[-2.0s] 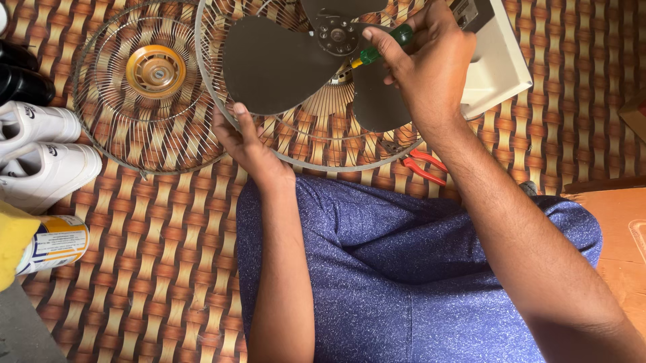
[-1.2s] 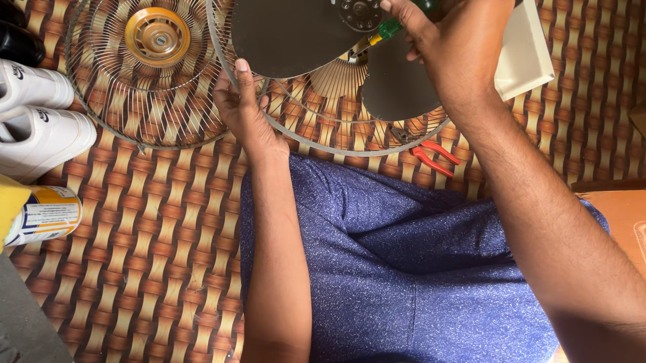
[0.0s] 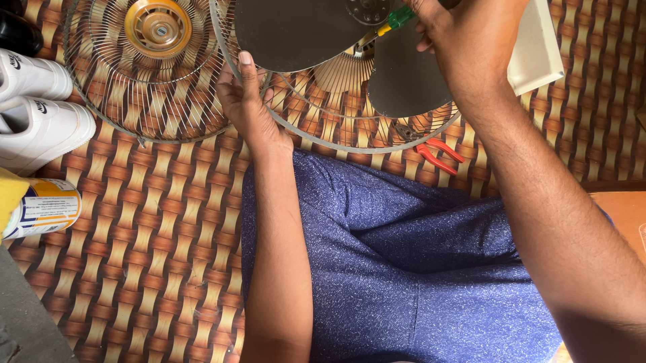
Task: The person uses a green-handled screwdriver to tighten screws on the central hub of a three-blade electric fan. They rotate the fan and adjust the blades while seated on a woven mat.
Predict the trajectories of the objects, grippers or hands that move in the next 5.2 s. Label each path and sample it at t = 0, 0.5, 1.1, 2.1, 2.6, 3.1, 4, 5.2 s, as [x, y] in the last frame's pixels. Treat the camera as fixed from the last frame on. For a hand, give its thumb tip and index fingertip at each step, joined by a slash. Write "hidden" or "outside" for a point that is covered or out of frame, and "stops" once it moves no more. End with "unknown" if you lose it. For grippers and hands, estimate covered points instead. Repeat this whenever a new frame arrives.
green-handled screwdriver: [395, 21] [390, 20] [384, 19] [384, 10] [391, 10] [394, 6] [376, 16] [382, 14]
three-blade electric table fan: [367, 8] [365, 10] [366, 7] outside outside outside outside outside
left hand: [245, 58]/[240, 62] [243, 60]/[239, 62] [244, 63]/[237, 64] [250, 59]/[236, 61] [224, 60]/[231, 54] [229, 63]/[237, 57] [227, 61]/[235, 55] [233, 57]/[240, 53]

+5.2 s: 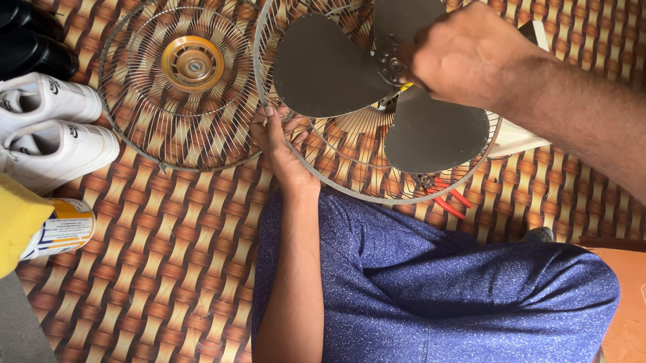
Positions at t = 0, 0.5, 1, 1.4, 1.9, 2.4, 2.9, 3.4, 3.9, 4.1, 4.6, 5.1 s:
green-handled screwdriver: [409, 86] [410, 80] [405, 88] [405, 90] [412, 82] [411, 84] [399, 89] [404, 79] [405, 81] [397, 87] [420, 55] [427, 51]
three-blade electric table fan: [394, 67] [395, 67] [390, 69] [390, 69] [390, 69] [392, 74] [386, 69] [386, 70] [387, 70] [382, 74] [391, 60] [391, 70]
left hand: [265, 111]/[270, 106] [277, 111]/[268, 101] [316, 110]/[276, 84] [319, 112]/[286, 86] [377, 128]/[372, 101] [373, 134]/[385, 97] [368, 132]/[381, 95] [369, 132]/[381, 95] [370, 131]/[381, 93] [376, 118]/[379, 79] [414, 73]/[403, 12] [422, 73]/[428, 38]
right hand: [434, 69]/[437, 64] [406, 95]/[422, 63] [413, 91]/[396, 74] [410, 83]/[413, 68] [409, 97]/[406, 67] [424, 94]/[412, 74] [403, 84]/[405, 61] [405, 98]/[410, 53] [415, 85]/[392, 65] [394, 71]/[390, 50] [429, 63]/[420, 7] [444, 46]/[438, 24]

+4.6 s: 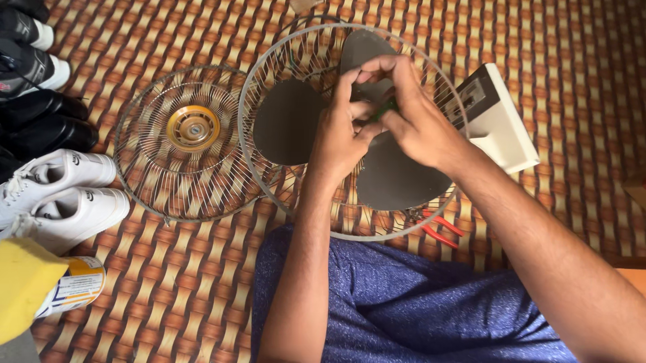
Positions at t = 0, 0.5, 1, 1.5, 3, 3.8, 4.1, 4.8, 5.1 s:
left hand: [383, 122]/[365, 74] [390, 122]/[389, 94] [388, 129]/[385, 106] [391, 129]/[382, 112] [403, 126]/[385, 108] [401, 129]/[390, 103] [392, 122]/[398, 93] [395, 121]/[391, 99] [398, 127]/[394, 102]
right hand: [392, 115]/[374, 72] [401, 100]/[392, 84] [401, 105]/[390, 86] [392, 110]/[396, 89] [391, 118]/[401, 94] [394, 112]/[405, 92] [413, 113]/[401, 90] [415, 113]/[394, 98] [397, 105]/[398, 91]

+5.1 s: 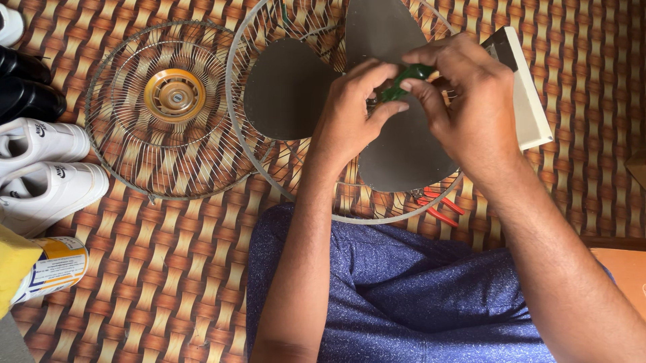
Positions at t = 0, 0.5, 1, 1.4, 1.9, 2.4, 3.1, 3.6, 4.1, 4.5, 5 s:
green-handled screwdriver: [400, 85] [389, 78] [389, 84] [391, 94] [391, 99] [394, 97] [330, 63] [338, 60] [343, 61] stops
three-blade electric table fan: [358, 94] [358, 94] [356, 92] [353, 95] [354, 95] [354, 95] [367, 89] stops
left hand: [404, 103]/[400, 74] [393, 95]/[383, 75] [391, 100]/[383, 82] [396, 109]/[387, 86] [401, 112]/[389, 83] [400, 112]/[390, 93] [358, 75]/[335, 56] [362, 76]/[342, 50] [364, 75]/[348, 53] stops
right hand: [405, 78]/[408, 61] [364, 179]/[397, 115] [372, 192]/[358, 164] [373, 187]/[363, 160] [396, 95]/[414, 81] [417, 108]/[408, 65] [364, 132]/[367, 125] [370, 129]/[373, 133] [362, 126]/[368, 125] [362, 123]/[370, 125] [365, 121]/[369, 124]

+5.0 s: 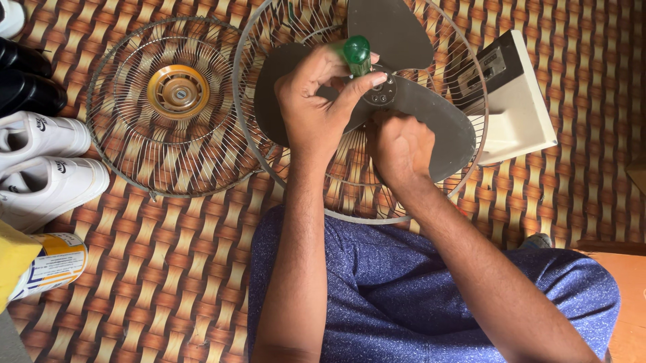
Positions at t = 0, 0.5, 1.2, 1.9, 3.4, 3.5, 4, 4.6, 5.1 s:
green-handled screwdriver: [358, 56] [361, 57] [360, 56] [408, 78] [418, 96] [390, 84] [360, 57] [385, 74] [508, 154]
three-blade electric table fan: [378, 88] [377, 88] [376, 89] [420, 94] [420, 94] [420, 94] [367, 85] [373, 83] [373, 83]
left hand: [378, 73]/[364, 51] [379, 74]/[366, 53] [377, 73]/[364, 53] [429, 102]/[420, 77] [452, 109]/[438, 88] [426, 99]/[409, 78] [386, 79]/[367, 54] [417, 99]/[398, 76] [521, 171]/[519, 151]
right hand: [372, 119]/[375, 122] [368, 123]/[375, 123] [374, 124]/[374, 121] [545, 179]/[540, 173] [443, 172]/[447, 157] [409, 162]/[411, 141] [376, 126]/[384, 87] [440, 159]/[442, 145] [515, 202]/[514, 202]

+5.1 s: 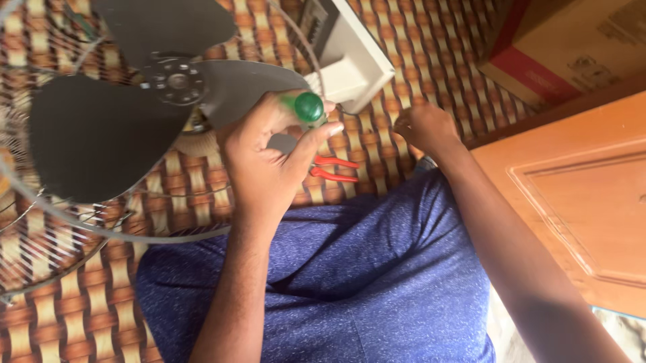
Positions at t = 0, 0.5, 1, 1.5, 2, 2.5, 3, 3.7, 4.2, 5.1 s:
green-handled screwdriver: [311, 110] [337, 114] [340, 113] [340, 116] [363, 131] [364, 160] [338, 154] [341, 154] [332, 168] [332, 168]
left hand: [333, 121]/[317, 104] [358, 123]/[346, 104] [359, 123]/[345, 104] [358, 125]/[344, 107] [375, 142]/[365, 122] [379, 157]/[381, 147] [346, 156]/[342, 148] [337, 161]/[333, 157] [362, 172]/[353, 153] [326, 208]/[327, 197]
right hand: [398, 129]/[399, 128] [385, 108]/[390, 109] [380, 117]/[378, 120] [372, 117]/[371, 118] [370, 125]/[367, 121] [366, 121]/[367, 116] [364, 117]/[373, 107] [367, 126]/[364, 122] [366, 153]/[365, 144] [339, 197]/[341, 191]

